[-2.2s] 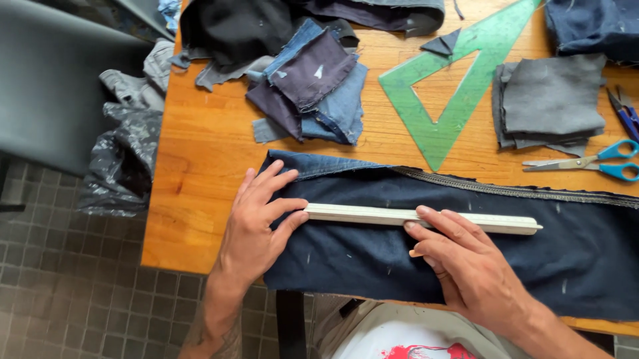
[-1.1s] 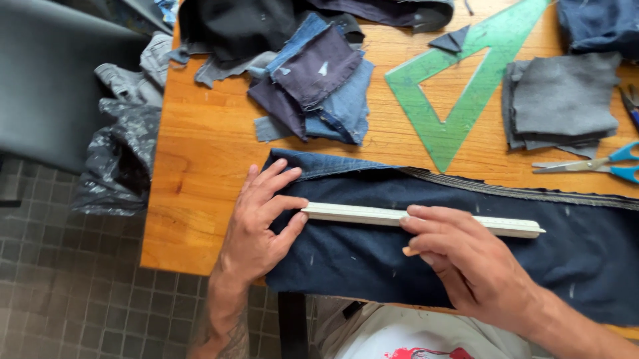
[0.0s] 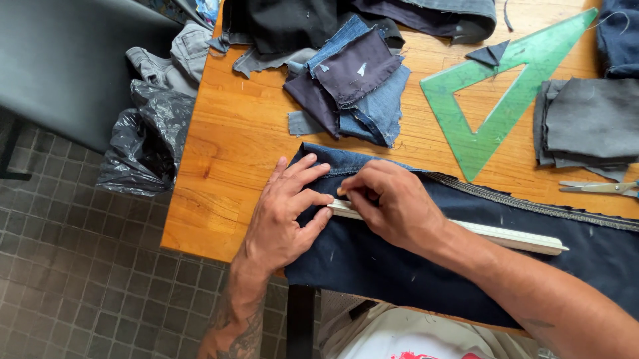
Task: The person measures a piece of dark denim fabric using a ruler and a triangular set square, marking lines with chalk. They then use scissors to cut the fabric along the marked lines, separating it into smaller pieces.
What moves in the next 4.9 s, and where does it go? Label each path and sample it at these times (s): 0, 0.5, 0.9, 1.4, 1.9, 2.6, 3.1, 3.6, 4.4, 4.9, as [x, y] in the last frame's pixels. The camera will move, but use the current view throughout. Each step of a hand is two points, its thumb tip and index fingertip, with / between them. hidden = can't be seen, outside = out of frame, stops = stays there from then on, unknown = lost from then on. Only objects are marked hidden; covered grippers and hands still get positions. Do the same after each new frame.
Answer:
long dark denim strip: [459, 254] [459, 254] [459, 254] [459, 254] [459, 254] [473, 235] [526, 258] outside outside [508, 263]
white scale ruler: [449, 227] [462, 229] [358, 176] [222, 165] [323, 127] stops
green triangular set square: [494, 92] [494, 92] [494, 92] [494, 92] [494, 92] [494, 92] [494, 92] [477, 89] [493, 277] [416, 245]
small orange chalk stick: [341, 190] [470, 161] outside outside outside outside outside outside outside hidden
left hand: [333, 209]/[331, 202] [341, 213]/[342, 206] [244, 190]/[250, 191] [148, 207]/[153, 204] [257, 196]/[252, 185] [341, 216]/[318, 155] [480, 98]/[466, 74] [477, 100]/[453, 48] [504, 268]/[505, 211] [416, 247]/[420, 194]
right hand: [349, 195]/[347, 190] [485, 169]/[480, 164] outside outside outside outside outside outside outside outside

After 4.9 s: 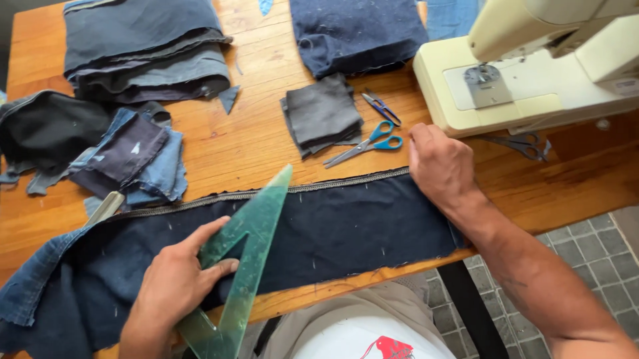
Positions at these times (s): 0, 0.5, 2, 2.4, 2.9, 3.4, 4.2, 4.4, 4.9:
long dark denim strip: [250, 247] [225, 253] [226, 233] stops
green triangular set square: [238, 264] [297, 258] [337, 239] [335, 241] [333, 242] [333, 242] [282, 249] [290, 247] [291, 250]
small orange chalk stick: hidden hidden [391, 190] [356, 167] [354, 175] [368, 250] [414, 186] [418, 183] [318, 184]
left hand: [235, 266]/[227, 220] [287, 253]/[281, 206] [355, 241]/[341, 179] [353, 243]/[339, 179] [352, 244]/[339, 180] [353, 245]/[340, 181] [297, 254]/[282, 189] [305, 251]/[292, 188] [307, 252]/[293, 189]
right hand: [412, 140]/[414, 140] [422, 147]/[418, 136] [398, 194]/[388, 184] [363, 169]/[359, 166] [361, 178]/[355, 174] [379, 257]/[369, 251] [422, 188]/[418, 185] [426, 184]/[423, 181] [322, 182]/[319, 179]

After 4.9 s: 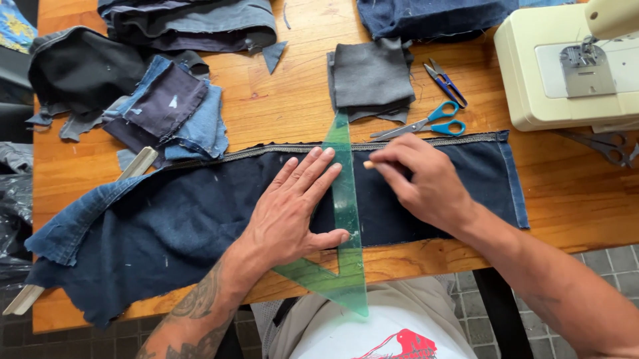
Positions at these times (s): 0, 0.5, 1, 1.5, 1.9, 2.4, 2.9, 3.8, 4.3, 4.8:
long dark denim strip: [265, 207] [265, 207] [265, 207] [269, 191] [284, 176] [290, 190] [287, 195] [295, 193] stops
green triangular set square: [327, 229] [329, 229] [330, 229] [334, 202] [314, 185] [321, 194] [321, 194] [269, 203] [277, 205] [282, 207]
small orange chalk stick: [369, 165] [355, 151] [364, 246] [394, 131] [400, 113] [424, 131] [456, 150] [462, 151] [325, 149] [289, 129]
left hand: [347, 235]/[340, 166] [347, 235]/[338, 166] [349, 235]/[339, 165] [352, 203]/[341, 134] [324, 186]/[312, 120] [254, 219]/[248, 152] [167, 167]/[154, 166] [262, 208]/[271, 166] [294, 220]/[276, 148] [291, 222]/[276, 149]
right hand: [375, 164]/[372, 159] [361, 152]/[359, 148] [377, 254]/[367, 246] [404, 127]/[399, 128] [410, 108]/[405, 110] [434, 126]/[427, 125] [468, 147]/[461, 145] [473, 148]/[467, 147] [335, 148]/[328, 145] [297, 131]/[294, 124]

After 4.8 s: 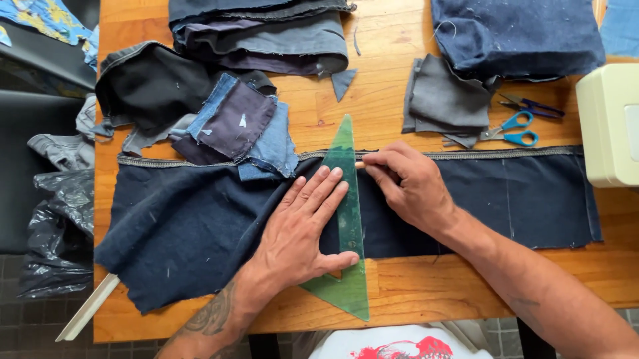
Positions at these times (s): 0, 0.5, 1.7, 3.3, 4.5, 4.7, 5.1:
long dark denim strip: [334, 209] [334, 209] [336, 218] [373, 226] stops
green triangular set square: [337, 234] [337, 235] [315, 247] [324, 257] stops
small orange chalk stick: [360, 165] [360, 161] [563, 213] [607, 222] [344, 173] [344, 193] [357, 321]
left hand: [354, 256]/[346, 184] [353, 257]/[348, 184] [333, 269]/[322, 197] [341, 303]/[337, 220] [340, 302]/[336, 214] stops
right hand: [369, 167]/[366, 160] [368, 161]/[366, 157] [578, 217]/[579, 212] [620, 231]/[614, 222] [348, 175]/[352, 174] [351, 198]/[350, 195] [366, 321]/[364, 320]

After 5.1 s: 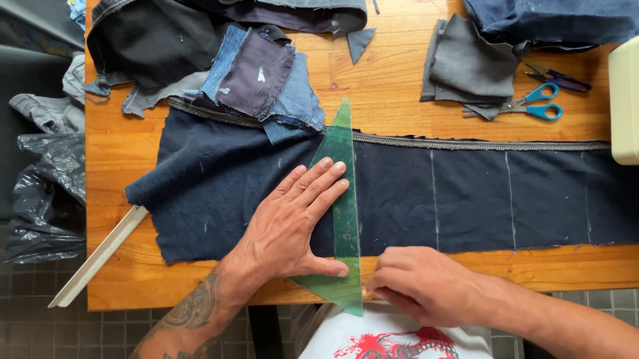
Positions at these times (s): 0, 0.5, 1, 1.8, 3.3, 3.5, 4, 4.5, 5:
long dark denim strip: [379, 199] [389, 200] [414, 203] [409, 201] stops
green triangular set square: [332, 224] [319, 224] [319, 224] [297, 226] [296, 224] [297, 226] [282, 239] [280, 255] [265, 78]
small orange chalk stick: [365, 292] [488, 184] [541, 193] [539, 193] [322, 155] [324, 215] [387, 140] [412, 113] [412, 113]
left hand: [348, 273]/[346, 181] [278, 213]/[254, 143] [322, 191]/[309, 137] [315, 253]/[309, 170] [315, 254]/[308, 164] [315, 253]/[307, 164] [296, 264]/[293, 188] [262, 251]/[243, 206] [259, 47]/[269, 8]
right hand: [375, 293]/[373, 292] [500, 186]/[495, 181] [553, 195]/[547, 190] [551, 194]/[547, 190] [328, 163]/[328, 158] [334, 225]/[326, 220] [396, 145]/[394, 142] [457, 114]/[445, 99] [541, 130]/[527, 105]

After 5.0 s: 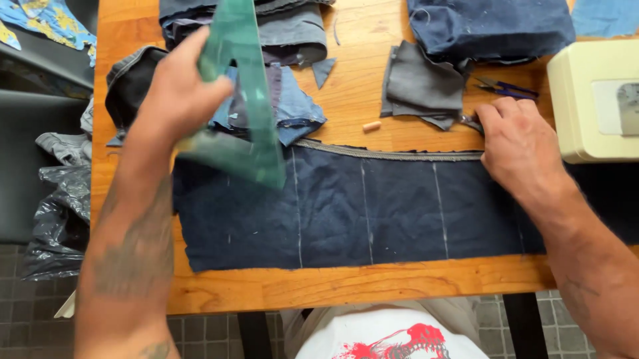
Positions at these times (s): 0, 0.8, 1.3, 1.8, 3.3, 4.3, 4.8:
long dark denim strip: [394, 211] [400, 207] [334, 204] [294, 194] [303, 194] [301, 203] [299, 202]
green triangular set square: [238, 105] [268, 63] stops
blue-handled scissors: [477, 125] [485, 131] [535, 216] [526, 237] [539, 224] [506, 281] [501, 273]
left hand: [226, 79]/[234, 48] [389, 234]/[392, 201] [276, 192]/[279, 180] [353, 169]/[344, 162] [505, 227]/[527, 246] [499, 242]/[491, 271] [496, 250]/[481, 274]
right hand: [497, 135]/[482, 113] [505, 142]/[494, 117] [560, 247]/[551, 211] [557, 253]/[538, 223] [565, 273]/[509, 233] [520, 312]/[484, 290] [513, 307]/[485, 286]

